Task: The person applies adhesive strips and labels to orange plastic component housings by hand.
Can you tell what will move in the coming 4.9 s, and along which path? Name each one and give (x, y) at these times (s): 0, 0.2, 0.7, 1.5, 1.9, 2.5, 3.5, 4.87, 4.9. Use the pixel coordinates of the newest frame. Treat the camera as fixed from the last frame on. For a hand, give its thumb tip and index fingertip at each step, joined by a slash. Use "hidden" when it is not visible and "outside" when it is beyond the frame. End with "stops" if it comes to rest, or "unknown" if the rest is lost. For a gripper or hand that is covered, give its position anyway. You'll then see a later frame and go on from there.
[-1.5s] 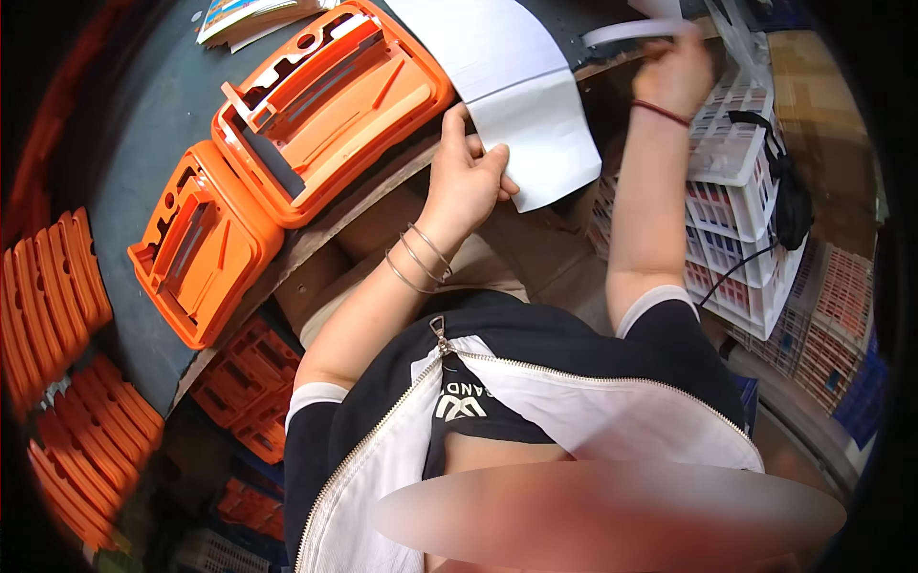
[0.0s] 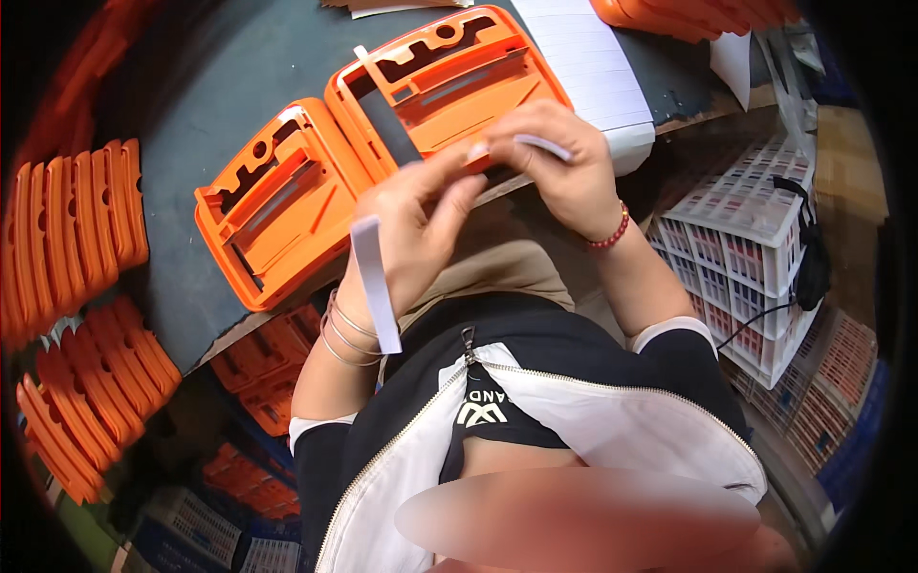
orange plastic housing: (284, 203) (284, 203) (284, 203) (284, 203) (284, 203) (284, 203) (292, 194) (305, 205) (305, 205)
white adhesive strip: (528, 140) (480, 86) (475, 95) (471, 89) (479, 91) (483, 91) hidden (470, 90) (470, 90)
white adhesive strip: (374, 284) (394, 269) (404, 269) (412, 267) (399, 269) (482, 223) (326, 209) (297, 218) (297, 218)
left hand: (474, 188)/(458, 162) (438, 176)/(416, 129) (445, 185)/(422, 156) (449, 183)/(430, 148) (444, 182)/(428, 149) (510, 162)/(485, 96) (305, 275)/(262, 248) (348, 280)/(303, 262) (348, 280)/(301, 262)
right hand: (491, 157)/(482, 144) (476, 90)/(476, 79) (470, 93)/(471, 81) (473, 96)/(470, 76) (511, 75)/(521, 61) (512, 77)/(524, 62) (325, 246)/(324, 208) (296, 225)/(306, 206) (295, 226)/(305, 207)

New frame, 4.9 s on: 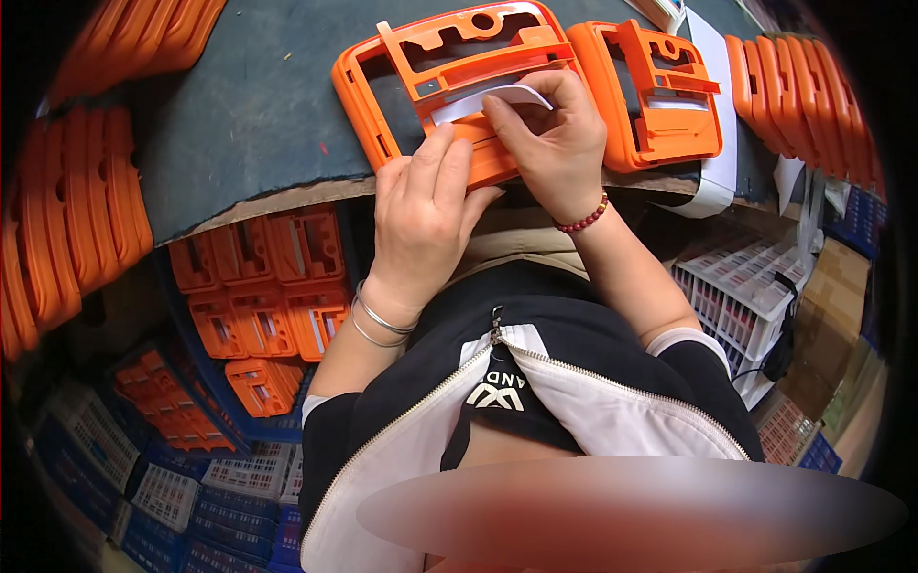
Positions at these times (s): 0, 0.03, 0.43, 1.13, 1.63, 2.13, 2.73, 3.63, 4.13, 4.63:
white adhesive strip: (488, 97) (489, 98) (493, 96) (486, 102) (484, 103) (525, 121) (507, 86) (506, 84) (497, 88) (488, 92)
right hand: (485, 103)/(513, 93) (485, 104)/(512, 93) (545, 77)/(562, 78) (542, 81)/(559, 84) (539, 86)/(557, 88) (616, 100)/(630, 92) (545, 80)/(559, 70) (538, 76)/(552, 70) (539, 78)/(548, 72) (540, 76)/(555, 76)

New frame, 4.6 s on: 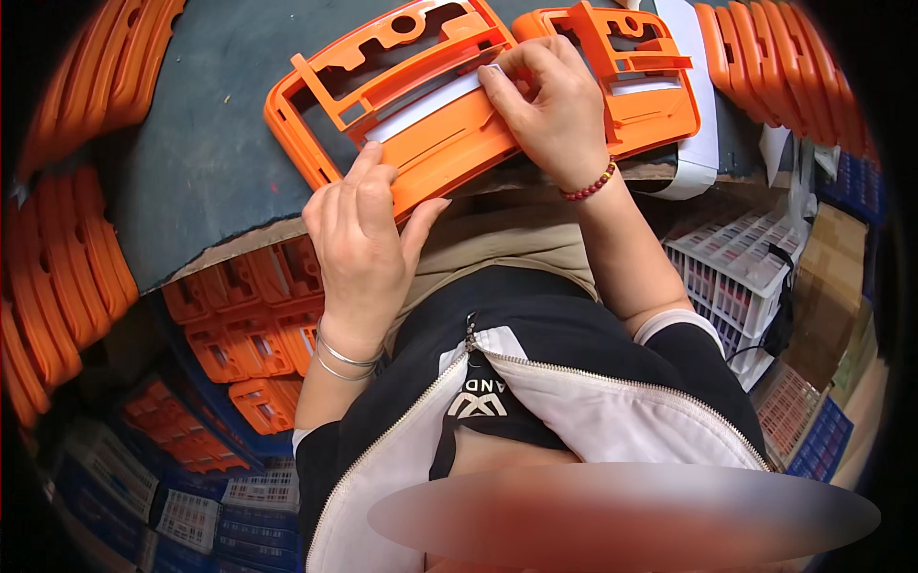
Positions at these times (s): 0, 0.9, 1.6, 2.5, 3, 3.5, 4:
white adhesive strip: (427, 105) (443, 95) (430, 106) (427, 106) (426, 104) (432, 100) (405, 127)
left hand: (438, 205)/(391, 169) (493, 173)/(484, 117) (477, 184)/(457, 143) (480, 182)/(454, 150) (484, 175)/(480, 129) (434, 201)/(415, 160) (396, 231)/(298, 205)
right hand: (483, 76)/(501, 74) (523, 51)/(529, 48) (498, 70)/(507, 63) (482, 72)/(505, 70) (481, 73)/(515, 45) (499, 62)/(511, 45) (424, 75)/(404, 48)

